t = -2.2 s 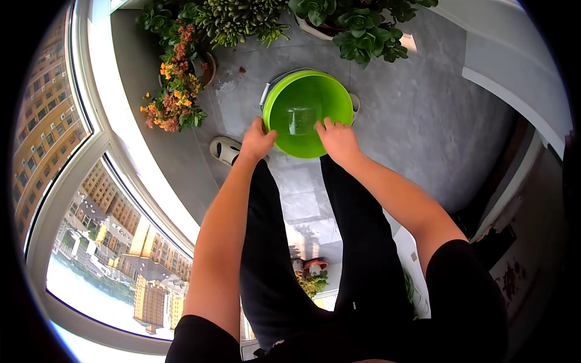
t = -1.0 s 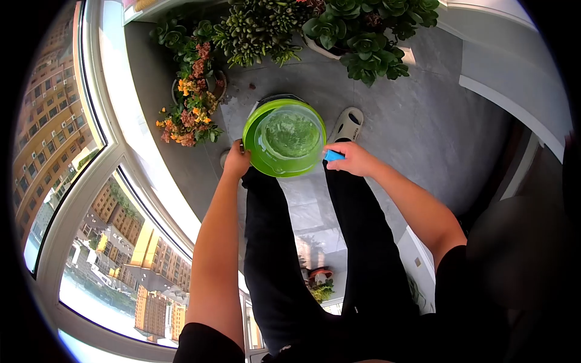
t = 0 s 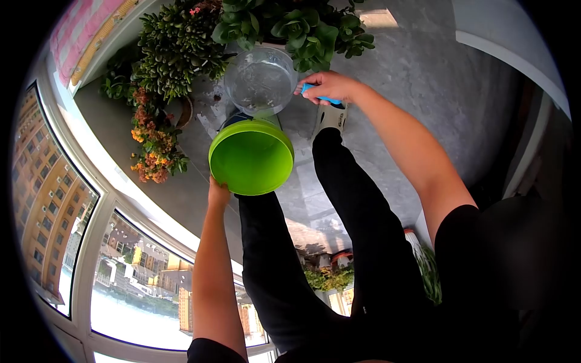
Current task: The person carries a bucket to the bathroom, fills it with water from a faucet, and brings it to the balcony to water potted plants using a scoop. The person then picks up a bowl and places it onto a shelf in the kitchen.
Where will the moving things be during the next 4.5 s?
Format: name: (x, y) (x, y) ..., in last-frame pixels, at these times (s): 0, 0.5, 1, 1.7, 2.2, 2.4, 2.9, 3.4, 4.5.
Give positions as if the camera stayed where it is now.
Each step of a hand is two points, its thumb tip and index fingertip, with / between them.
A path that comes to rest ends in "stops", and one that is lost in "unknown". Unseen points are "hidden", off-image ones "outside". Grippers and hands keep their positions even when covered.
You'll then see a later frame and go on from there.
clear scoop with blue handle: (262, 81) (263, 74) (264, 75) (225, 148) (108, 105) (110, 77) (109, 82) (93, 104) (108, 85)
left hand: (224, 178)/(217, 167) (226, 177)/(221, 172) (226, 179)/(221, 172) (181, 193)/(177, 182) (141, 90)/(136, 72) (147, 97)/(144, 82) (135, 112)/(134, 99) (109, 118)/(104, 107) (134, 115)/(129, 105)
right hand: (306, 94)/(298, 92) (307, 83)/(299, 85) (307, 84)/(299, 85) (280, 170)/(266, 156) (141, 153)/(140, 129) (132, 121)/(134, 104) (127, 119)/(130, 104) (112, 140)/(114, 125) (123, 117)/(127, 103)

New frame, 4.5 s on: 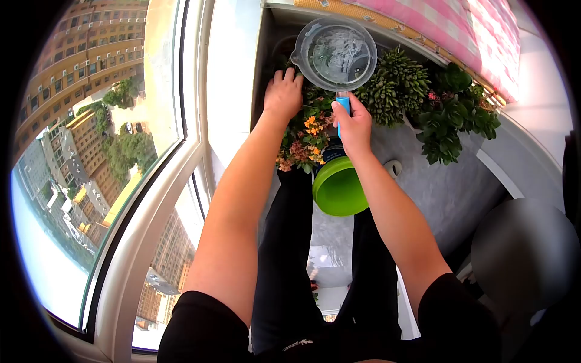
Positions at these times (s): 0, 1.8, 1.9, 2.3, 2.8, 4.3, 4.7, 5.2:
clear scoop with blue handle: (336, 55) (337, 56) (338, 56) (338, 55) (339, 55) (332, 54) (331, 53) (322, 52)

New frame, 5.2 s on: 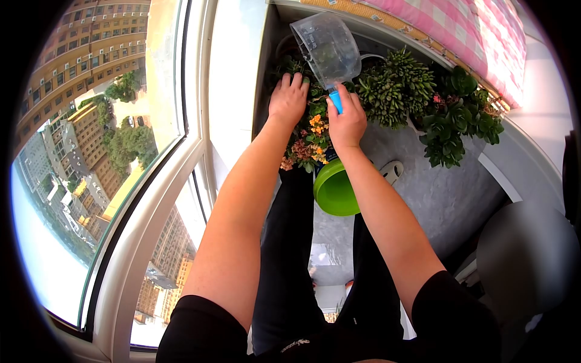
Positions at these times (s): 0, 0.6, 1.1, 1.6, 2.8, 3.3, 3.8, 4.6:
green plastic bucket: (340, 185) (340, 185) (340, 185) (340, 185) (354, 189) (357, 180) (327, 177) (333, 185)
clear scoop with blue handle: (327, 51) (332, 51) (378, 173) (368, 193) (357, 187) (354, 186) (384, 186) (351, 138)
right hand: (330, 99)/(338, 84) (340, 103)/(350, 87) (389, 220)/(396, 206) (383, 206)/(383, 198) (373, 194)/(372, 189) (370, 204)/(366, 197) (404, 200)/(400, 189) (381, 154)/(380, 145)

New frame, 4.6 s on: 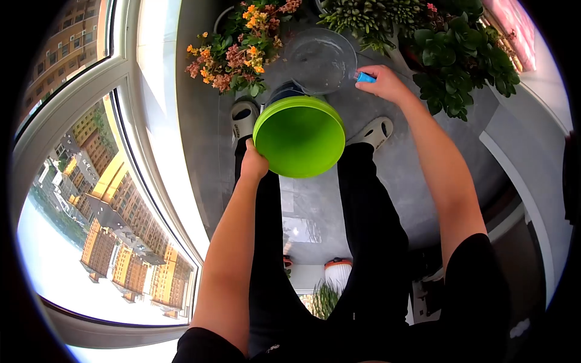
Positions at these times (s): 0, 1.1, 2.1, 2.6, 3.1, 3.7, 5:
green plastic bucket: (299, 133) (295, 133) (294, 133) (295, 133) (303, 133) (330, 130) (291, 137)
clear scoop with blue handle: (319, 62) (330, 36) (335, 32) (338, 29) (328, 125) (334, 122) (333, 69)
left hand: (262, 147)/(255, 136) (262, 147)/(254, 137) (262, 148)/(254, 139) (262, 147)/(255, 138) (269, 149)/(261, 139) (319, 150)/(301, 141) (259, 149)/(250, 137)
right hand: (360, 84)/(358, 75) (377, 58)/(366, 57) unknown

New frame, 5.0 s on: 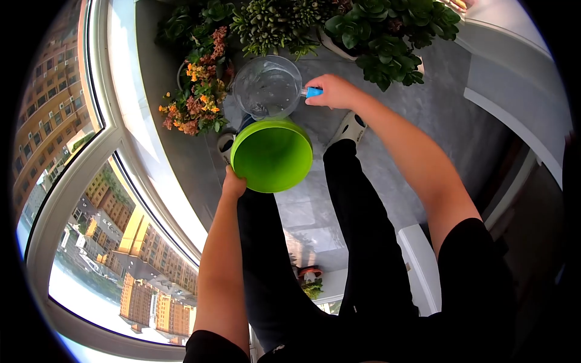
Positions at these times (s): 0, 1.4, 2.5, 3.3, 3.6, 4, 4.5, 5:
green plastic bucket: (271, 154) (275, 151) (275, 151) (329, 219) (437, 305) (496, 296) (528, 256) (547, 222)
clear scoop with blue handle: (270, 88) (258, 59) (259, 56) (339, 244) (447, 319) (496, 306) (525, 258) (545, 223)
left hand: (244, 172)/(235, 164) (249, 165)/(239, 162) (248, 168)/(239, 162) (282, 244)/(270, 225) (409, 340)/(410, 327) (493, 314)/(494, 303) (532, 260)/(533, 251) (550, 224)/(549, 215)
right hand: (310, 99)/(308, 90) (299, 63)/(295, 66) (300, 63)/(294, 68) (375, 272)/(374, 256) (424, 331)/(436, 323) (479, 315)/(485, 310) (494, 283)/(494, 280) (478, 252)/(475, 252)

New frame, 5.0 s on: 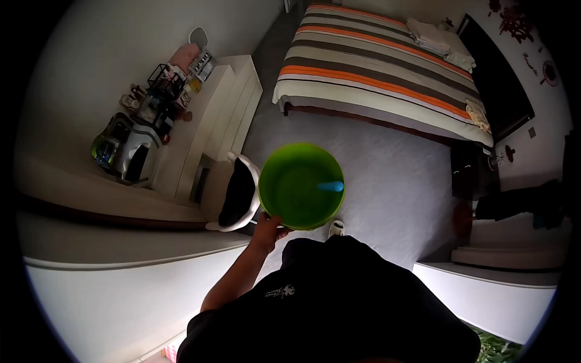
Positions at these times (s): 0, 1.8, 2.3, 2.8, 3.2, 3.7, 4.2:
green plastic bucket: (301, 186) outside outside outside outside outside outside
clear scoop with blue handle: (307, 189) outside outside outside outside outside outside
left hand: (281, 213)/(277, 209) outside outside outside outside outside outside
right hand: (396, 286)/(396, 289) (316, 30)/(319, 33) outside outside outside outside outside

